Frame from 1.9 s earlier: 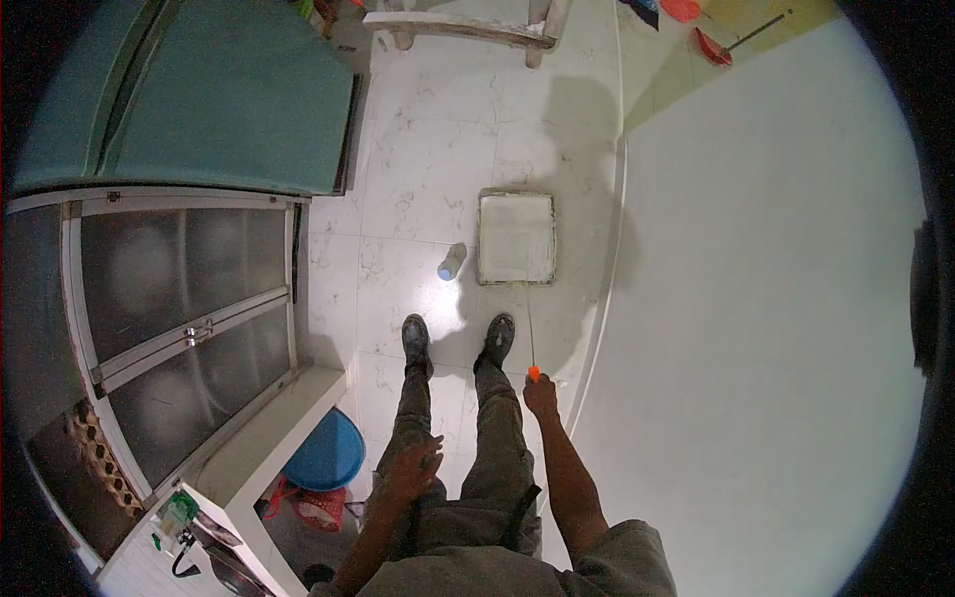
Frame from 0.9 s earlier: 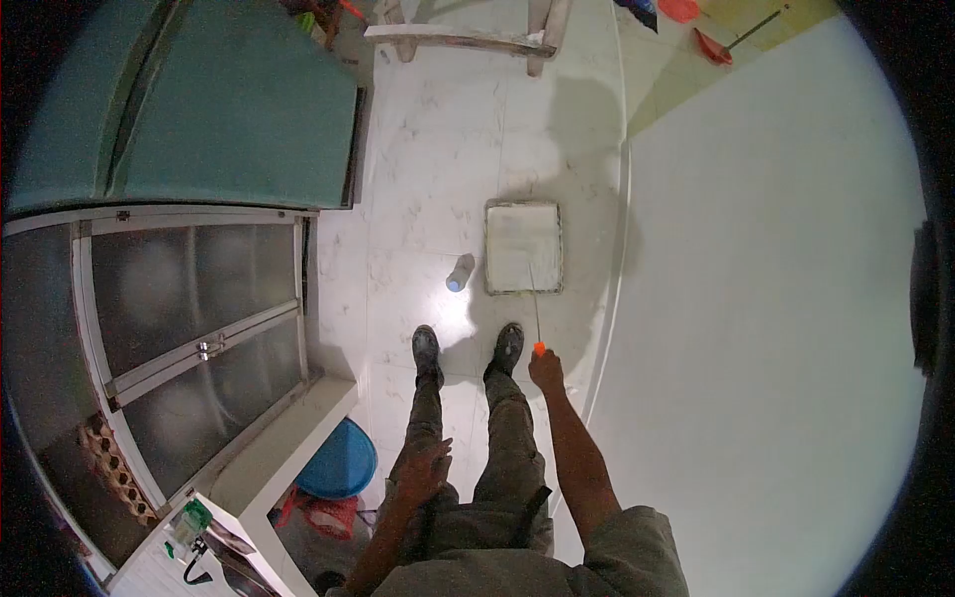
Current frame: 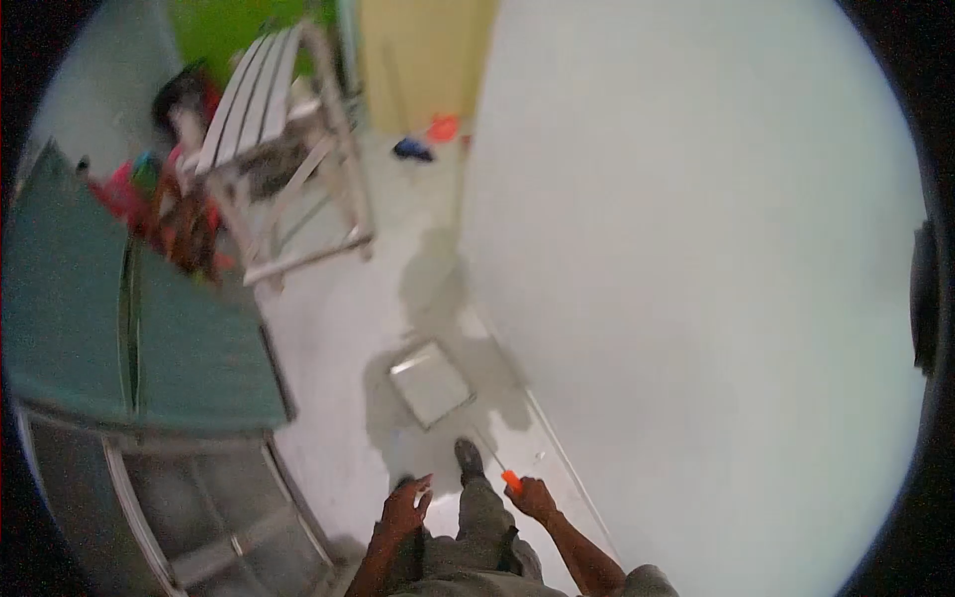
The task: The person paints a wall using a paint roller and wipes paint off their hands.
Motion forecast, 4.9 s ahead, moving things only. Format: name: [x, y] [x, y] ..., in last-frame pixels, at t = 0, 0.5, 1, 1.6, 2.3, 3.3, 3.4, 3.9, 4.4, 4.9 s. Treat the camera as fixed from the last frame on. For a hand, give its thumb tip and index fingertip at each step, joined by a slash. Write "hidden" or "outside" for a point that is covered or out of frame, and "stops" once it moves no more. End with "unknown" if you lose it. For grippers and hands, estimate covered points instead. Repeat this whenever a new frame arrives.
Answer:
long paint roller with orange handle: [486, 448] [651, 411] hidden hidden [769, 586] hidden hidden hidden [744, 579] [756, 595]
left hand: [432, 493]/[428, 477] [458, 536]/[470, 524] outside outside outside outside unknown
right hand: [504, 490]/[519, 490] [509, 578]/[518, 572] outside outside outside outside outside outside outside outside

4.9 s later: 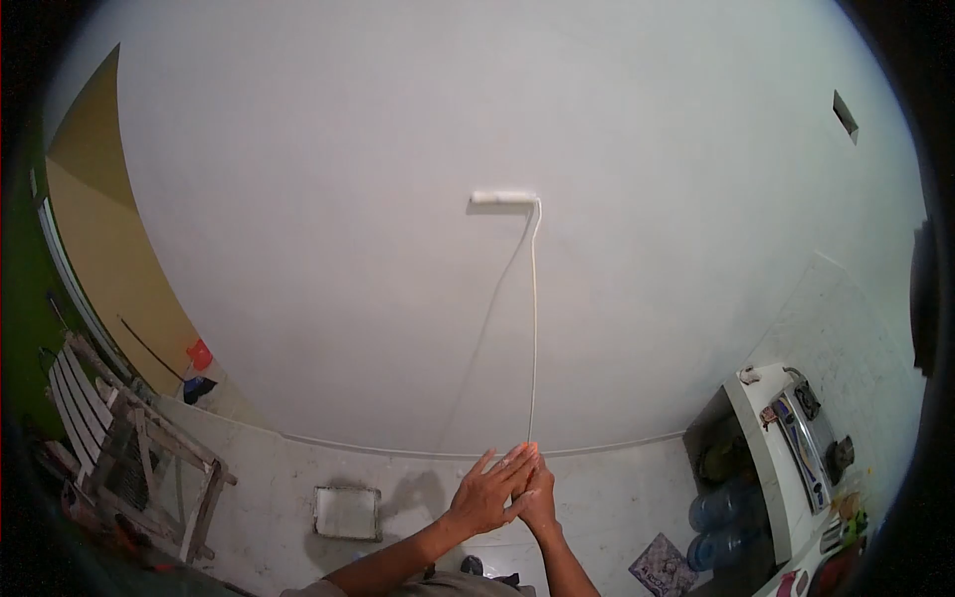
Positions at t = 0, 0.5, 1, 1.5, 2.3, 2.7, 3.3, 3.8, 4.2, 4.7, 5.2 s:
long paint roller with orange handle: [536, 321] [535, 209] [523, 215] [510, 319] [580, 314] [612, 223] [589, 257] [571, 337] [589, 290] [581, 163] [537, 217]
left hand: [532, 493]/[536, 456] [527, 396]/[529, 354] [512, 394]/[512, 355] [500, 475]/[502, 445] [564, 478]/[568, 442] [596, 397]/[601, 358] [572, 420]/[578, 386] [568, 483]/[573, 454] [594, 452]/[599, 416] [581, 338]/[582, 295] [516, 389]/[520, 354]
right hand: [514, 468]/[523, 463] [507, 368]/[514, 363] [492, 368]/[498, 365] [485, 452]/[489, 447] [554, 445]/[552, 447] [583, 364]/[578, 362] [551, 398]/[556, 390] [556, 459]/[558, 457] [582, 424]/[584, 429] [553, 317]/[558, 310] [493, 367]/[501, 359]

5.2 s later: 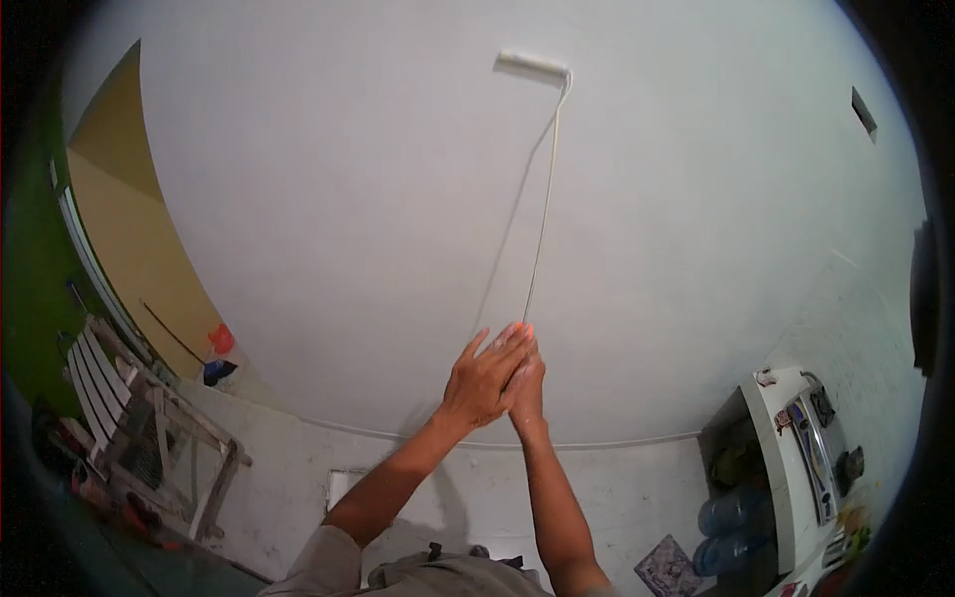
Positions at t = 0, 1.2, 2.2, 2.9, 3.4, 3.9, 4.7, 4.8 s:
long paint roller with orange handle: [549, 201] [529, 271] [512, 199] [508, 328] [503, 323] [480, 435] [447, 503] [449, 504]
left hand: [524, 369]/[530, 335] [513, 440]/[517, 407] [495, 367]/[499, 336] [494, 467]/[499, 444] [490, 464]/[493, 441] [425, 509]/[428, 493] [402, 527]/[400, 526] [402, 530]/[402, 526]
right hand: [503, 347]/[513, 340] [494, 424]/[509, 419] [478, 345]/[488, 346] [479, 456]/[490, 445] [476, 448]/[488, 439] [495, 535]/[503, 531] [474, 562]/[486, 555] [476, 562]/[487, 556]

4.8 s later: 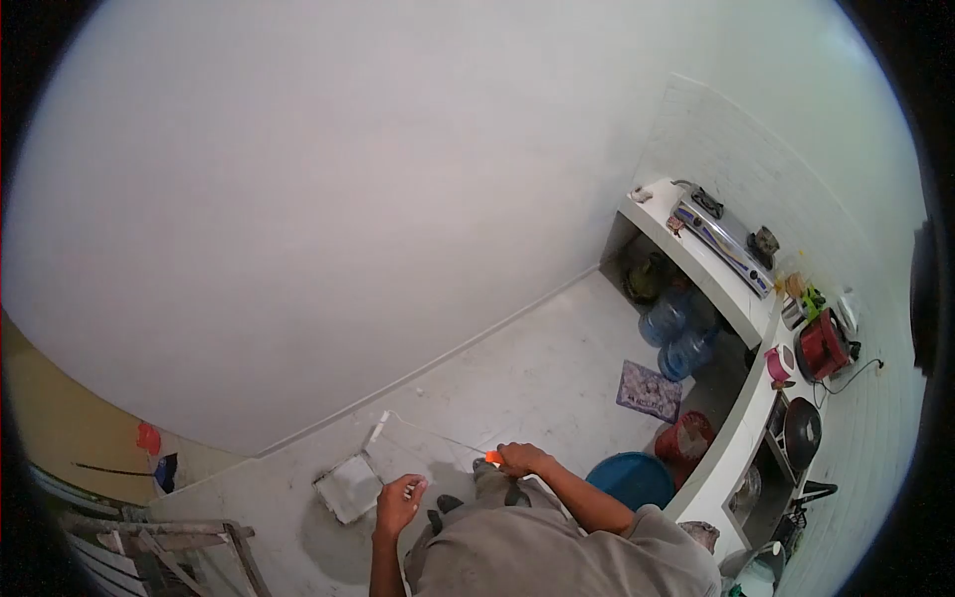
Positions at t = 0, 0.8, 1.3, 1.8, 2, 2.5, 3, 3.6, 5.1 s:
long paint roller with orange handle: [439, 434] [434, 425] [428, 427] [399, 448] [389, 454] [353, 461] [353, 462] [362, 459] [374, 451]
left hand: [424, 483]/[420, 480] [451, 450]/[437, 448] [471, 466]/[458, 470] [440, 499]/[431, 504] [451, 499]/[444, 504] [458, 472]/[459, 477] [429, 446]/[427, 450] stops
right hand: [501, 468]/[504, 456] [497, 421]/[500, 412] [470, 419]/[468, 407] [437, 433]/[438, 423] [433, 435]/[431, 424] [385, 451]/[379, 446] [378, 448]/[374, 443] [388, 443]/[385, 438] [397, 438]/[396, 431]

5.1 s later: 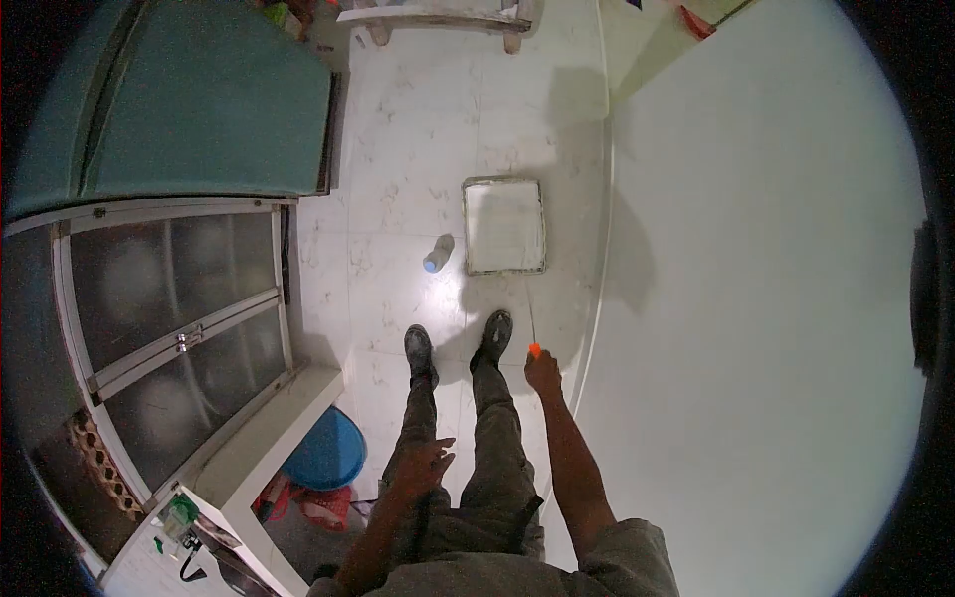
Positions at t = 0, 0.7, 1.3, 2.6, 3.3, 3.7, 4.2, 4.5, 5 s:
long paint roller with orange handle: [531, 306] [528, 322] [523, 307] [501, 580] outside outside outside outside outside
left hand: [452, 458]/[452, 440] [455, 464]/[454, 448] [448, 460]/[447, 444] [412, 548]/[426, 535] outside outside outside outside outside
right hand: [526, 354]/[536, 355] [523, 367]/[535, 368] [523, 354]/[526, 358] outside/[452, 588] outside outside outside outside outside

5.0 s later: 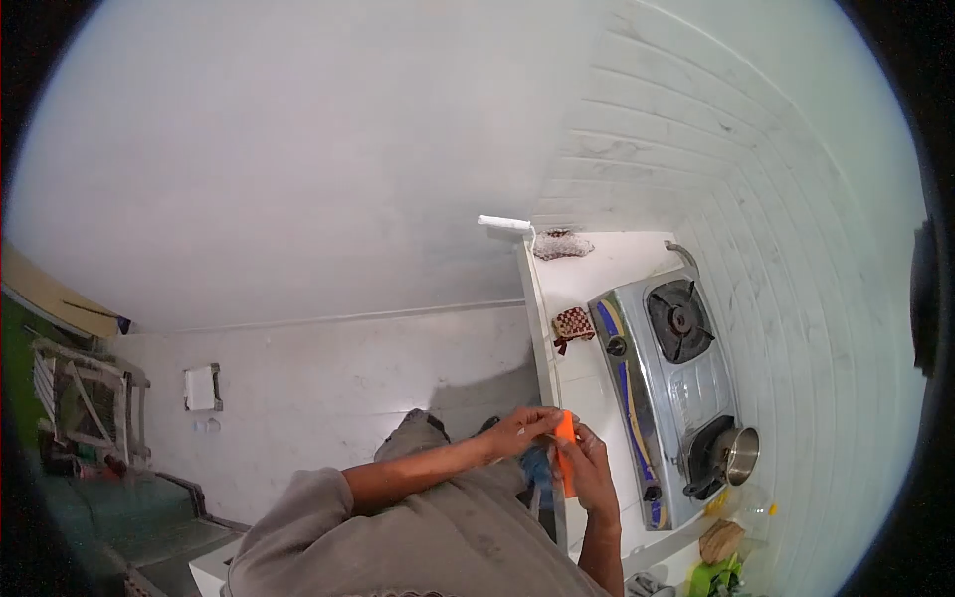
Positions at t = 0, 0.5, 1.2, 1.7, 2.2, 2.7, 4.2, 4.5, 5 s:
long paint roller with orange handle: [549, 325] [569, 291] [551, 258] [524, 274] [534, 263] [576, 242] [502, 272] [509, 260] [553, 249]
left hand: [559, 417]/[573, 426] [588, 363]/[601, 382] [571, 309]/[589, 330] [538, 307]/[547, 325] [549, 297]/[560, 316] [616, 287]/[630, 313] [514, 296]/[526, 316] [527, 292]/[543, 311] [590, 303]/[602, 325]
right hand: [563, 433]/[556, 429] [602, 378]/[589, 380] [586, 315]/[575, 320] [546, 314]/[544, 318] [559, 307]/[558, 311] [635, 301]/[625, 310] [524, 304]/[522, 309] [542, 305]/[539, 307] [607, 322]/[594, 326]

